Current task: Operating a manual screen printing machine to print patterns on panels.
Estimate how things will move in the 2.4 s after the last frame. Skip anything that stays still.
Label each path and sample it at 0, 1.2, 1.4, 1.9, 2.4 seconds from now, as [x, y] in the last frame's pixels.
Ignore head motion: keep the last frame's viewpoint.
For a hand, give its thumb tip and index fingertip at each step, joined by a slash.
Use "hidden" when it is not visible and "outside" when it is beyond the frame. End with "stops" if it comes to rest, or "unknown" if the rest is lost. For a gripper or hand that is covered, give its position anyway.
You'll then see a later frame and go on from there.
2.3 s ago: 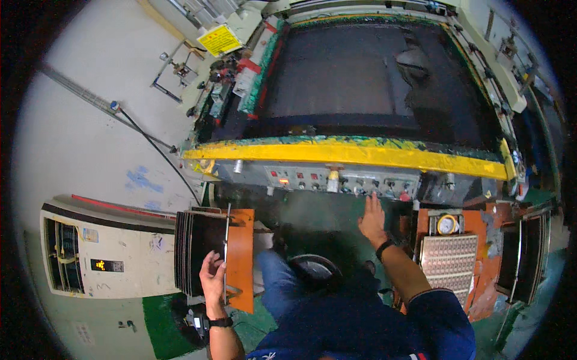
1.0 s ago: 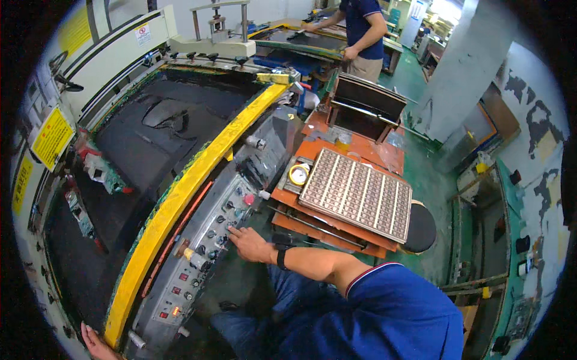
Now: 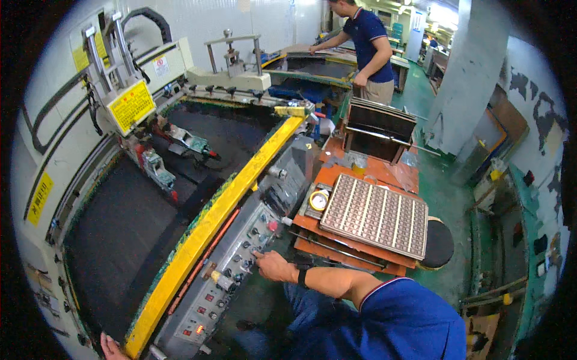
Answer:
right hand: [262, 270]/[263, 265] [268, 269]/[263, 256] [272, 262]/[265, 245] [266, 266]/[260, 252] [226, 280]/[223, 293]

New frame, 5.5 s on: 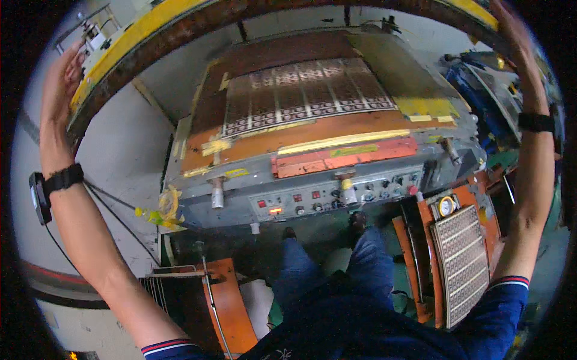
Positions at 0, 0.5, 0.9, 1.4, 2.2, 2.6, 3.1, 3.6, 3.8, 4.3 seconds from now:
yellow-edged printing screen frame: [270, 4] [311, 81] [325, 93] [314, 92] [320, 93] [318, 94] [333, 99] [336, 98] [347, 98] [353, 94]
left hand: [72, 51]/[79, 49] [161, 131]/[165, 129] [158, 147]/[161, 141] [162, 147]/[163, 141] [162, 146]/[163, 140] [162, 147]/[163, 140] [159, 146]/[159, 139] [159, 147]/[159, 140] stops

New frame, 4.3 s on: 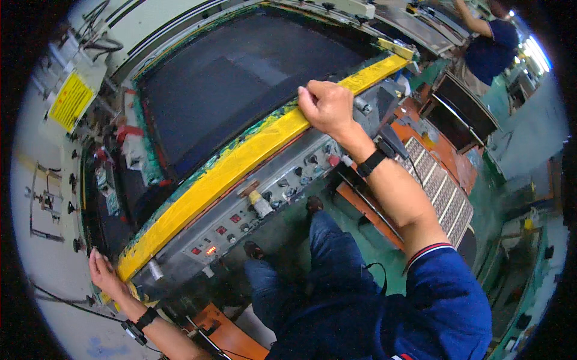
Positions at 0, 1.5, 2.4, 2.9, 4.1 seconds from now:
yellow-edged printing screen frame: [212, 112] [189, 124] [205, 116] [193, 131] [181, 130]
left hand: [96, 254]/[93, 247] [96, 252]/[94, 246] [83, 252]/[81, 246] stops
right hand: [304, 88]/[316, 98] [287, 96]/[305, 110] [287, 86]/[302, 96] stops

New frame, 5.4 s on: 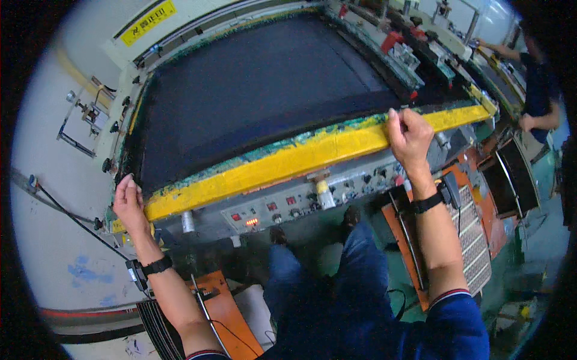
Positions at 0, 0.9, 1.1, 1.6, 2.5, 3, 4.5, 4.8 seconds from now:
yellow-edged printing screen frame: [275, 94] [257, 86] [243, 82] [177, 60] stops
copper circuit panel with one side inked black: hidden hidden hidden [267, 111] [262, 111] [257, 131] [271, 110] [279, 100]
left hand: [130, 181]/[130, 175] [131, 176]/[131, 170] [114, 185]/[114, 177] [192, 152]/[194, 149] [184, 143]/[186, 137] [172, 189]/[177, 187] [188, 140]/[189, 130] [201, 134]/[199, 124]
right hand: [392, 111]/[402, 128] [397, 109]/[403, 121] [412, 126]/[412, 129] [401, 144]/[404, 149] [378, 79]/[375, 77] [389, 77]/[364, 77] [381, 70]/[373, 73] [378, 58]/[375, 58]

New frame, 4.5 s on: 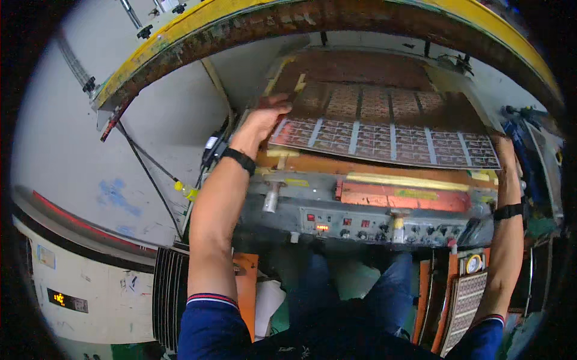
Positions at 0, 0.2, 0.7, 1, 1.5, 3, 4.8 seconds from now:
yellow-edged printing screen frame: [329, 13] [329, 13] [329, 13] [329, 13] [329, 13] [329, 13] [395, 55]
copper circuit panel with one side inked black: [383, 121] [386, 116] [381, 113] [383, 112] [383, 112] [379, 113] [392, 133]
left hand: [286, 108]/[288, 99] [297, 110]/[298, 99] [301, 117]/[299, 100] [301, 114]/[300, 98] [303, 119]/[300, 100] [300, 139]/[294, 126] [180, 43]/[186, 57]
right hand: [489, 132]/[481, 132] [483, 119]/[478, 118] [477, 117]/[477, 115] [478, 118]/[478, 116] [477, 117]/[476, 116] [467, 118]/[463, 117] [544, 132]/[543, 129]

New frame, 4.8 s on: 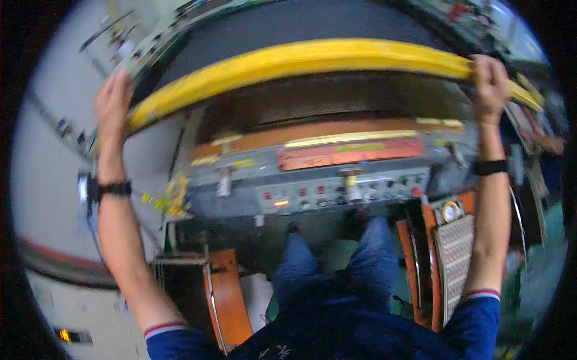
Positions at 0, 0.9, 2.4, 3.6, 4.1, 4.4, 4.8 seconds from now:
yellow-edged printing screen frame: [311, 31] [334, 85] [265, 96] [348, 83] [341, 85] [338, 82] [334, 81]
copper patterned circuit panel: [455, 261] [455, 261] [455, 261] [455, 261] [466, 271] stops
left hand: [125, 70]/[131, 79] [146, 129]/[156, 132] [169, 124]/[176, 126] [156, 133]/[157, 124] [151, 126]/[154, 129] [149, 125]/[154, 129] [146, 128]/[152, 131]
right hand: [478, 61]/[478, 59] [431, 116]/[439, 131] [448, 122]/[448, 126] [402, 218]/[407, 214] [441, 242]/[447, 231] [443, 241]/[444, 230] [438, 259]/[443, 248]

